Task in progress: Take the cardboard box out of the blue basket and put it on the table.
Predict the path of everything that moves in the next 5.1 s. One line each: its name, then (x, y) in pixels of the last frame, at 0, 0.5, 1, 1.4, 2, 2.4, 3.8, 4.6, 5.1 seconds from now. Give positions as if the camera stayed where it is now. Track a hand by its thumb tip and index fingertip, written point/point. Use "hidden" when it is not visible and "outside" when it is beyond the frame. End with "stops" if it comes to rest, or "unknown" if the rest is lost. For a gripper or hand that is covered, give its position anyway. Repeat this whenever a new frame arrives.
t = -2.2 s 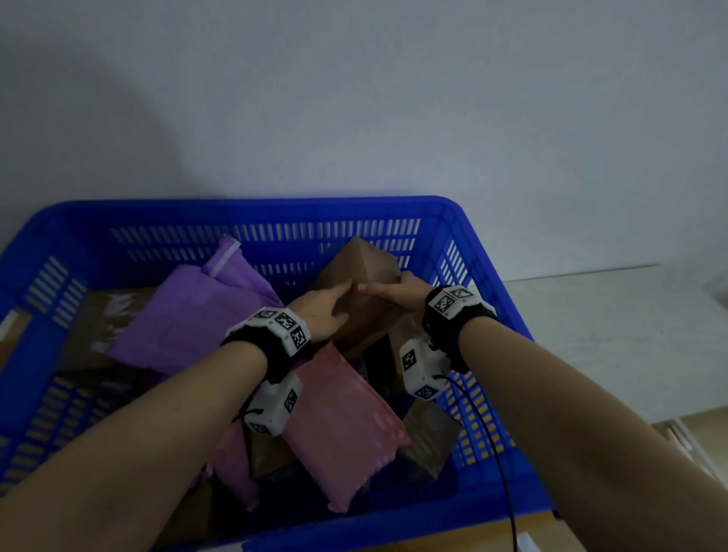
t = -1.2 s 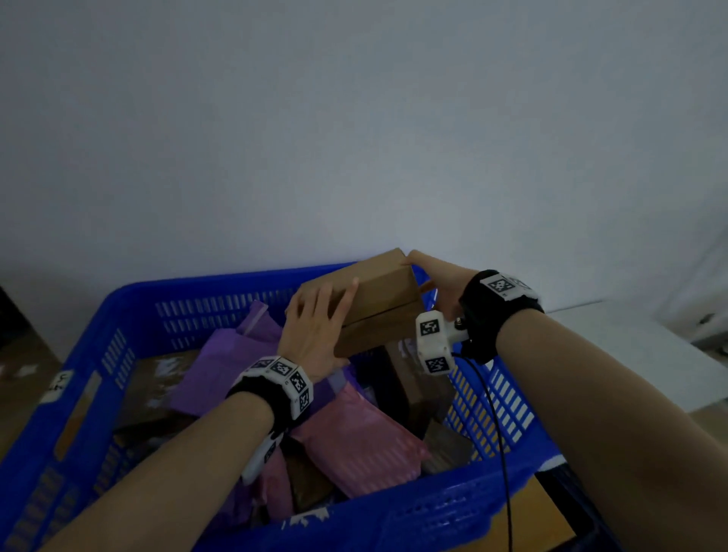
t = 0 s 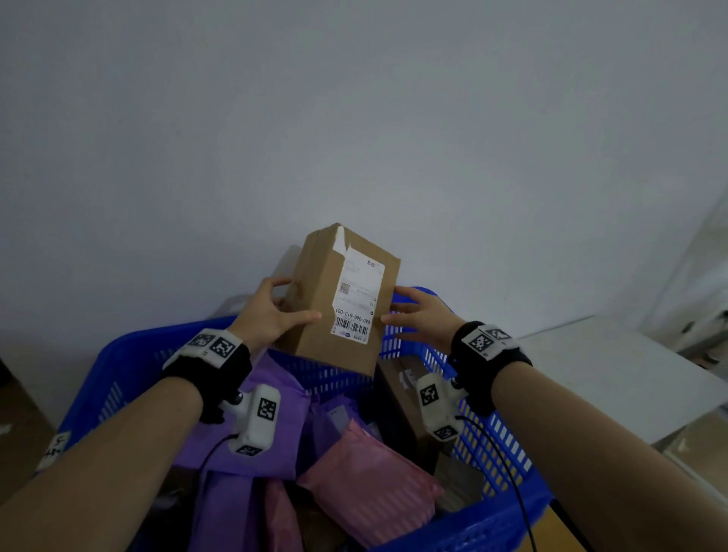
cardboard box with torn label: (340, 298) (391, 260) (548, 271) (626, 312) (589, 379) (577, 385) stops
left hand: (318, 313)/(293, 279) (359, 280)/(345, 247) (502, 291)/(488, 261) (572, 323)/(560, 309) (555, 386)/(546, 375) (548, 391)/(542, 381) (509, 276)/(498, 269) (364, 355)/(356, 352) (379, 375)/(371, 367)
right hand: (382, 322)/(388, 292) (425, 292)/(429, 253) (567, 305)/(574, 264) (644, 346)/(638, 309) (614, 410)/(603, 389) (605, 413)/(595, 399) (539, 287)/(539, 276) (413, 358)/(414, 342) (409, 392)/(406, 387)

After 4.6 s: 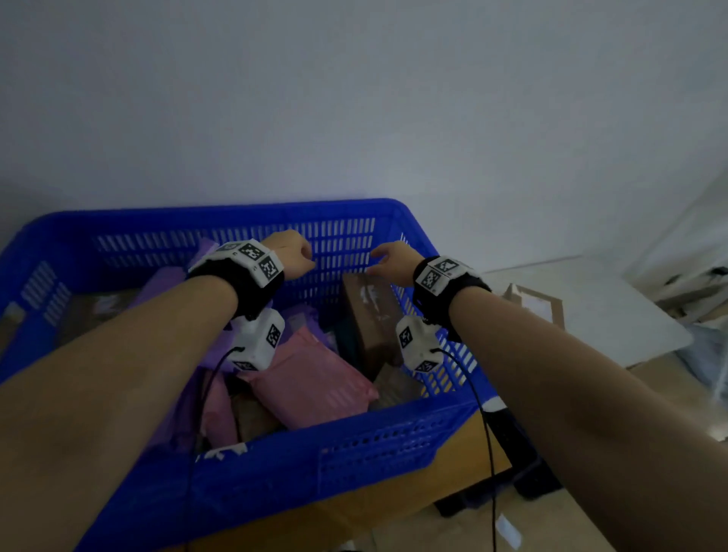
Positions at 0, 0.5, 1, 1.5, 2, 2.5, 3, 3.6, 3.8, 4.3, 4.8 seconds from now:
taped cardboard box with label: (373, 315) (373, 315) (371, 306) (366, 308) (363, 290) (352, 264) (324, 255) (346, 212) (355, 166) (333, 166) (309, 186)
left hand: (313, 261)/(308, 259) (335, 286)/(330, 278) (339, 305)/(357, 292) (332, 313)/(351, 306) (314, 287)/(330, 274) (308, 257)/(301, 241) (277, 243)/(282, 253) (288, 176)/(308, 183) (286, 173)/(307, 145) (301, 184)/(295, 130) (293, 209)/(286, 132)
right hand: (367, 271)/(373, 255) (366, 307)/(365, 302) (362, 311)/(372, 285) (353, 323)/(373, 295) (349, 316)/(380, 277) (351, 266)/(375, 241) (348, 249)/(359, 257) (403, 189)/(378, 220) (409, 224)/(394, 190) (378, 176)/(371, 182) (345, 196)/(396, 118)

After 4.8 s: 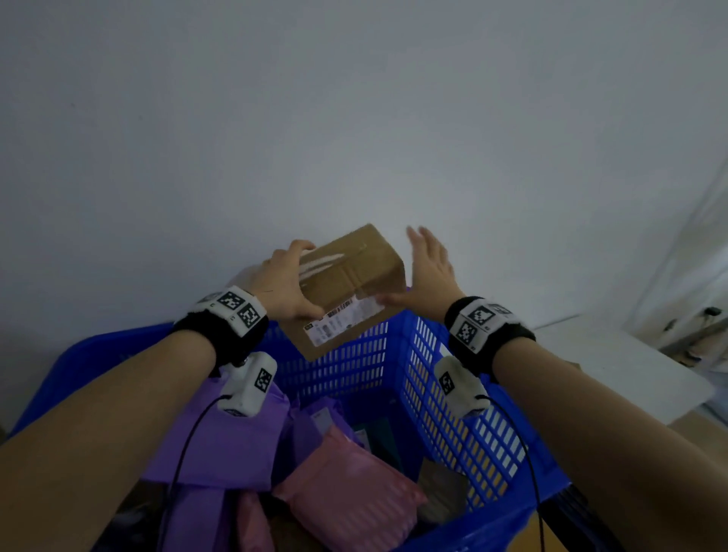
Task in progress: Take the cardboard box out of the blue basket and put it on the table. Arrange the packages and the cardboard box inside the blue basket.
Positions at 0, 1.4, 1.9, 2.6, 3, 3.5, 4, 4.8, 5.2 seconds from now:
taped cardboard box with label: (344, 291) (460, 246) (590, 283) (578, 358) (578, 360) (564, 365) stops
left hand: (329, 313)/(317, 246) (421, 256)/(414, 229) (557, 278)/(544, 261) (547, 359)/(540, 344) (552, 357)/(540, 346) (563, 274)/(554, 271) (451, 246)/(446, 240) (324, 362)/(322, 357) (332, 423)/(336, 418)
right hand: (375, 296)/(412, 226) (486, 264)/(486, 248) (617, 296)/(610, 284) (606, 368)/(596, 363) (604, 369)/(596, 365) (597, 294)/(593, 289) (475, 253)/(472, 245) (351, 365)/(355, 359) (346, 442)/(346, 433)

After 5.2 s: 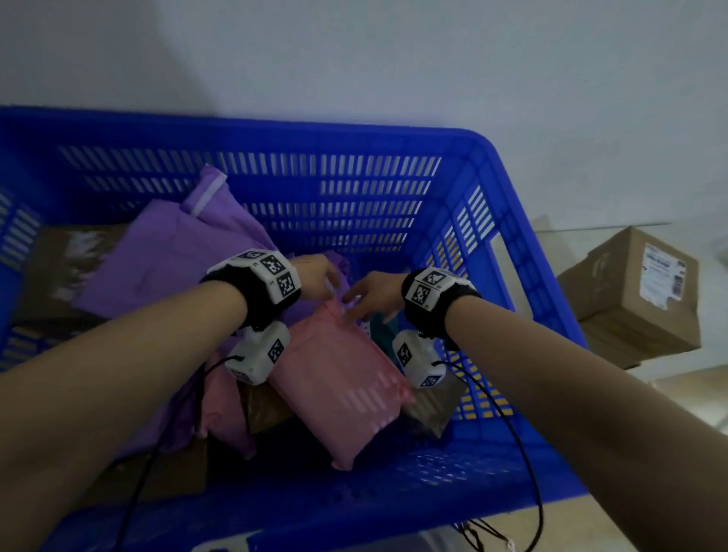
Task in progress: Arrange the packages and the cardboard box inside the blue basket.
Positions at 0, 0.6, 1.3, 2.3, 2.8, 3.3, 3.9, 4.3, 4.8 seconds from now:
pink mailer package: (338, 381) (343, 339) (382, 241) (336, 256) (355, 260) (396, 221) (380, 255) (393, 261) (400, 260)
left hand: (328, 293)/(335, 286) (336, 261)/(338, 250) (325, 262)/(340, 190) (302, 236)/(296, 216) (324, 224)/(324, 206) (354, 230)/(338, 232) (348, 253)/(349, 248) (361, 285)/(356, 278) (371, 299)/(372, 290)
right hand: (340, 318)/(344, 304) (349, 288)/(353, 287) (392, 198)/(392, 201) (393, 189)/(385, 193) (392, 222)/(378, 213) (416, 202)/(416, 174) (411, 260)/(426, 231) (388, 290)/(403, 252) (392, 299)/(401, 264)

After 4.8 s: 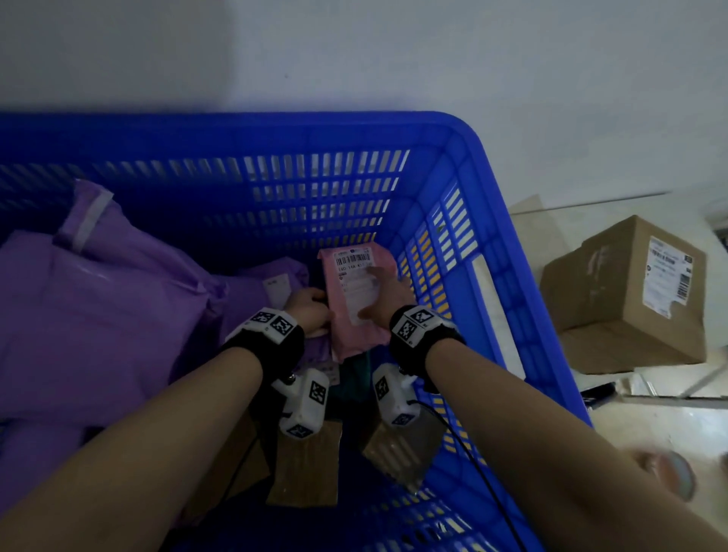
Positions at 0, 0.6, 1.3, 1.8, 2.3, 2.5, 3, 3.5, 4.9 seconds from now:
pink mailer package: (358, 296) (358, 438) stops
small purple mailer package: (271, 290) (273, 309) (267, 311) (300, 312) (313, 339) (317, 354) (316, 353) (344, 308) (364, 440)
left hand: (335, 318)/(337, 303) (292, 334)/(306, 325) (261, 355)/(267, 352) (251, 284)/(272, 266) (303, 309)/(289, 268) (309, 309)/(289, 303) (288, 310)/(288, 298) (316, 315)/(318, 304) (376, 438)/(382, 390)
right hand: (361, 315)/(371, 269) (317, 312)/(325, 276) (288, 314)/(304, 306) (315, 282)/(326, 269) (330, 276)/(324, 265) (323, 277)/(319, 271) (352, 279)/(379, 218) (357, 319)/(368, 280) (384, 409)/(399, 383)

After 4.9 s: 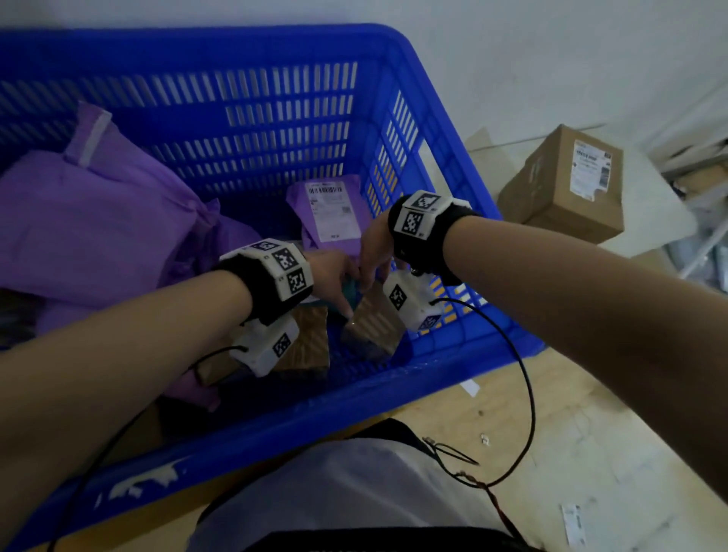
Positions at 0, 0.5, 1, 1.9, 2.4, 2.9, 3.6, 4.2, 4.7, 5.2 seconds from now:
small taped cardboard box: (374, 322) (375, 301) (376, 279) (300, 172) (305, 158) (284, 146) (288, 226) (340, 239) (364, 301) (377, 314)

